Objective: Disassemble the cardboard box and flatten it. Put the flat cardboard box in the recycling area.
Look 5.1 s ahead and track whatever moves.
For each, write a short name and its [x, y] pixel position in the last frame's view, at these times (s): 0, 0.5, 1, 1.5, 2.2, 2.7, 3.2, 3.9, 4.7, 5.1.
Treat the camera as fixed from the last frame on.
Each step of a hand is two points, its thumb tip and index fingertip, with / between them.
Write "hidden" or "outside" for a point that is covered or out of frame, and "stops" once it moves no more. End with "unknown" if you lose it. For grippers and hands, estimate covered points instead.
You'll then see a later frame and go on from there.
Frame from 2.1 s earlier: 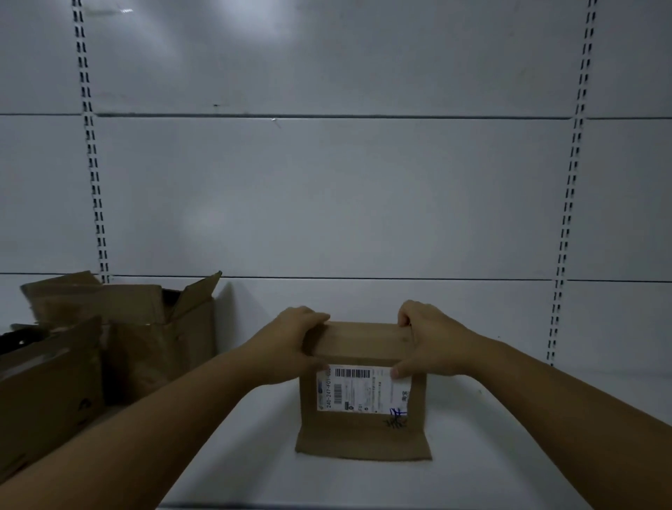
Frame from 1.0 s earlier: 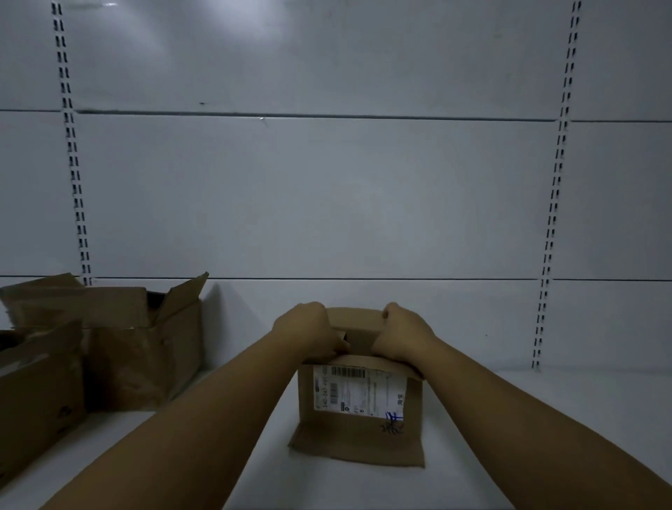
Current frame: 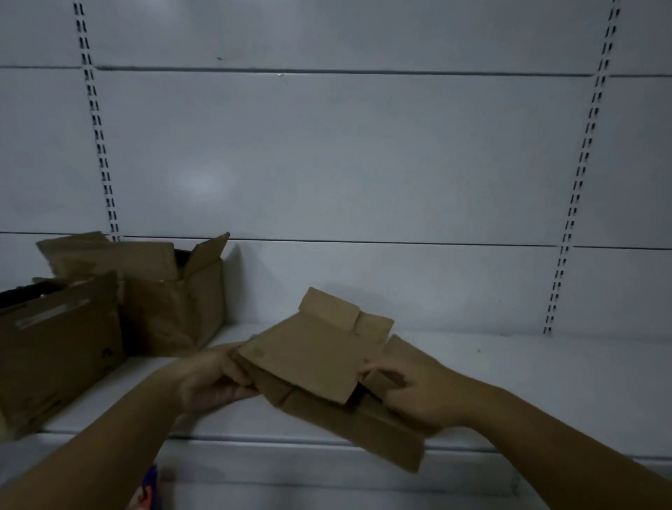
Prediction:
small cardboard box with white shipping label: [334, 373] [329, 379] [342, 375] [661, 434] outside outside outside outside outside outside
left hand: [245, 387]/[273, 349] [301, 357]/[295, 341] [301, 344]/[279, 331] [518, 334]/[502, 349] outside outside outside outside outside outside
right hand: [374, 389]/[356, 373] [355, 388]/[359, 363] [385, 380]/[430, 348] outside outside outside outside outside outside outside

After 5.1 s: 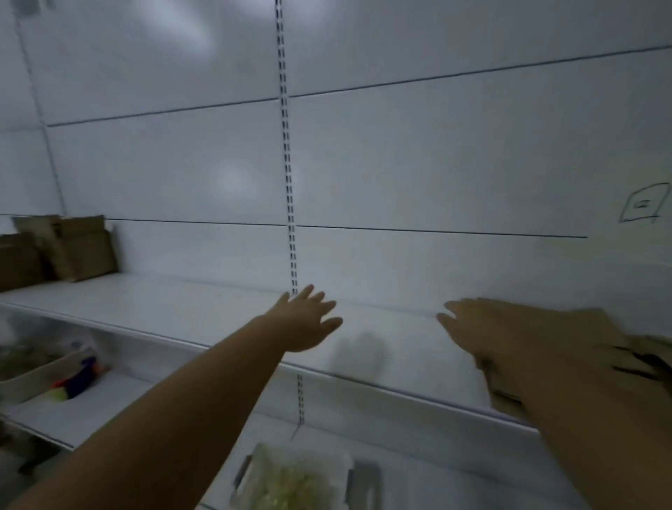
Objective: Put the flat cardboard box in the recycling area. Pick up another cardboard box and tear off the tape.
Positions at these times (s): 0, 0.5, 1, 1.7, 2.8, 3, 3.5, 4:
cardboard box with recycling mark and torn label: [19, 263] [19, 263] [19, 263] [19, 263] [59, 257] [88, 263] [135, 254] [145, 272]
left hand: [339, 316]/[334, 295] [154, 312]/[157, 295] [56, 297]/[63, 283] [9, 272]/[24, 263] [7, 207]/[14, 210] [29, 185]/[43, 204] [93, 242]/[99, 237] [99, 242]/[106, 238]
right hand: [435, 313]/[443, 303] [196, 337]/[206, 306] [83, 314]/[95, 294] [38, 293]/[55, 275] [20, 223]/[44, 224] [89, 222]/[89, 230] [129, 222]/[128, 233] [141, 247]/[152, 247]

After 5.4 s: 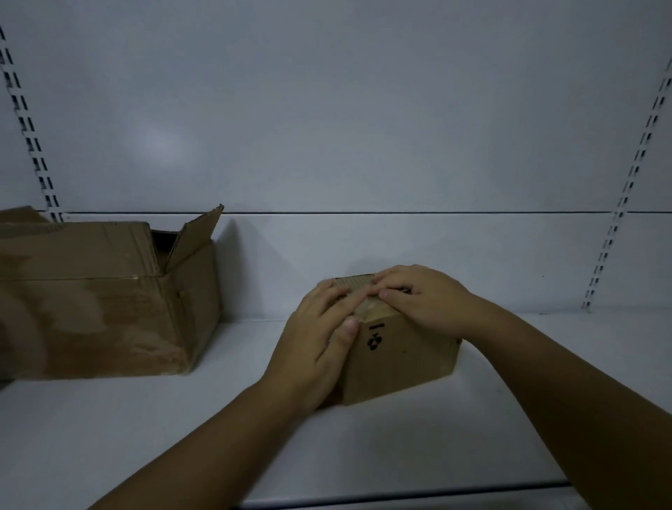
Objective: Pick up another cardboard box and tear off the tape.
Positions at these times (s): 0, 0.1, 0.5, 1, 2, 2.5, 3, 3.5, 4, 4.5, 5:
cardboard box with recycling mark and torn label: [383, 345] [384, 345] [376, 346] [347, 338] [358, 330] [352, 335] [346, 329] [342, 319] [374, 328] stops
strip of clear packing tape: hidden hidden hidden [378, 291] [375, 286] [387, 288] [384, 287] [380, 278] [416, 305] [406, 308] [407, 306]
left hand: [353, 311]/[374, 284] [353, 305]/[385, 285] [335, 277]/[374, 278] [364, 314]/[380, 291] [389, 365]/[379, 289] [395, 363]/[389, 285] [388, 345]/[390, 280] [379, 351]/[383, 285] [407, 342]/[387, 303] [403, 351]/[379, 302] [398, 348]/[383, 297]
right hand: [377, 285]/[360, 290] [377, 284]/[360, 291] [382, 292]/[361, 294] [385, 295]/[394, 298] [449, 298]/[439, 271] [404, 347]/[415, 305] [385, 334]/[411, 326] [401, 315]/[402, 318] [426, 290]/[438, 300] [398, 333]/[401, 298] [400, 319]/[422, 324]

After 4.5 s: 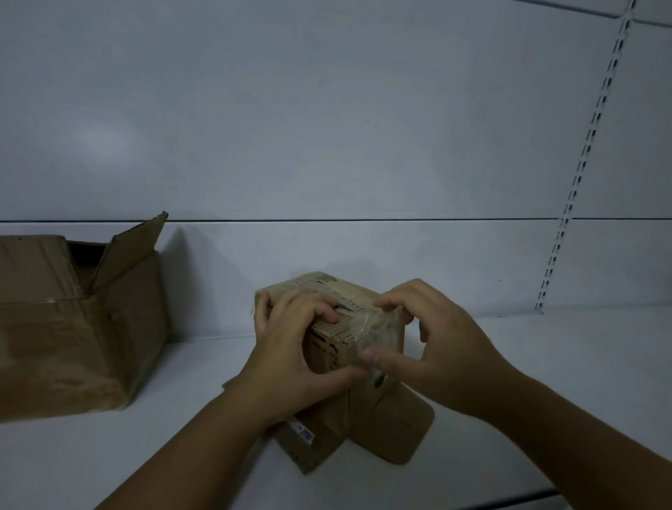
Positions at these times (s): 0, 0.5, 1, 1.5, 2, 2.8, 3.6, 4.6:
cardboard box with recycling mark and torn label: [336, 363] [335, 358] [336, 360] [342, 369] [340, 375] [342, 381] [339, 381] [333, 377]
strip of clear packing tape: [370, 324] [371, 322] [373, 313] [358, 303] [349, 322] [360, 314] [351, 314] [329, 321]
left hand: [367, 371]/[341, 318] [362, 368]/[346, 312] [347, 369]/[342, 318] [307, 365]/[339, 298] [344, 361]/[384, 284] [370, 325]/[388, 313] [356, 304]/[373, 318] [322, 409]/[295, 290]
right hand: [362, 354]/[365, 313] [364, 336]/[387, 341] [388, 311]/[398, 313] [356, 296]/[378, 298] [380, 335]/[372, 300] [372, 354]/[381, 329] [374, 351]/[377, 325] [352, 362]/[355, 366]

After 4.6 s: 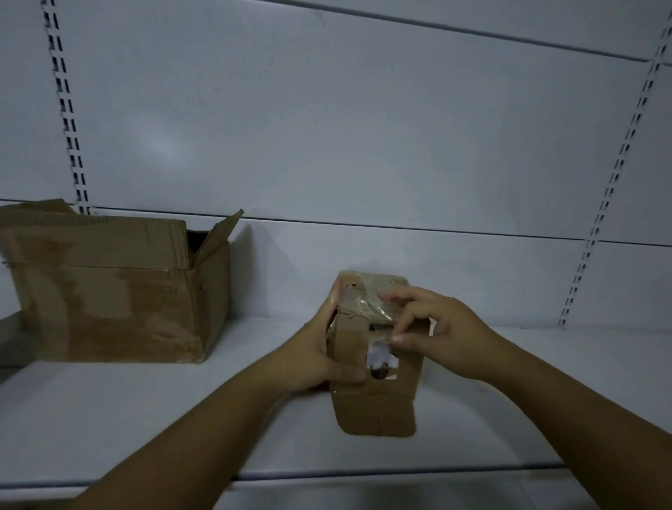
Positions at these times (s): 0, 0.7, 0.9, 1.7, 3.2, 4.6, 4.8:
cardboard box with recycling mark and torn label: [373, 352] [374, 352] [376, 351] [361, 360] [353, 333] [343, 333] [347, 334]
strip of clear packing tape: [373, 305] [370, 299] [375, 296] [392, 258] [413, 294] [420, 292] [409, 300]
left hand: [362, 376]/[345, 279] [368, 377]/[353, 289] [371, 376]/[354, 290] [395, 340]/[381, 305] [337, 335]/[356, 305] [348, 329]/[362, 304] [349, 326]/[363, 299]
right hand: [389, 340]/[393, 342] [391, 305]/[399, 311] [399, 284]/[406, 294] [400, 245]/[392, 247] [431, 303]/[421, 277] [379, 337]/[379, 350] [416, 330]/[417, 339]

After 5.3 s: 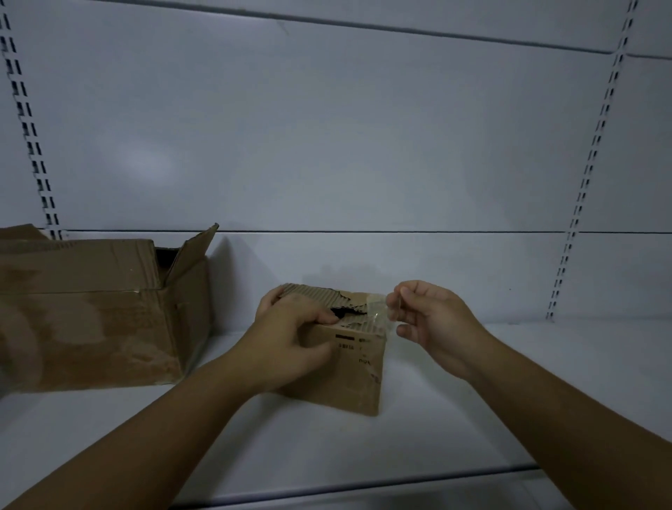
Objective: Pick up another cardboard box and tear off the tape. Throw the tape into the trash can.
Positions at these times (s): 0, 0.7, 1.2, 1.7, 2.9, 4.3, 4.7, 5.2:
cardboard box with recycling mark and torn label: [331, 349] [327, 350] [321, 348] [327, 349] [321, 352] [311, 341] stops
strip of clear packing tape: [384, 311] [389, 311] [375, 322] [399, 329] [482, 347] [536, 348] outside outside
left hand: [335, 340]/[347, 323] [373, 375]/[373, 301] [337, 380]/[352, 321] [349, 368]/[359, 315] [351, 354]/[371, 307] [520, 297]/[562, 307] [628, 506]/outside outside
right hand: [397, 288]/[390, 295] [416, 270]/[407, 274] [367, 328]/[375, 307] [388, 321]/[412, 330] [481, 325]/[490, 340] [515, 386]/[530, 343] outside outside

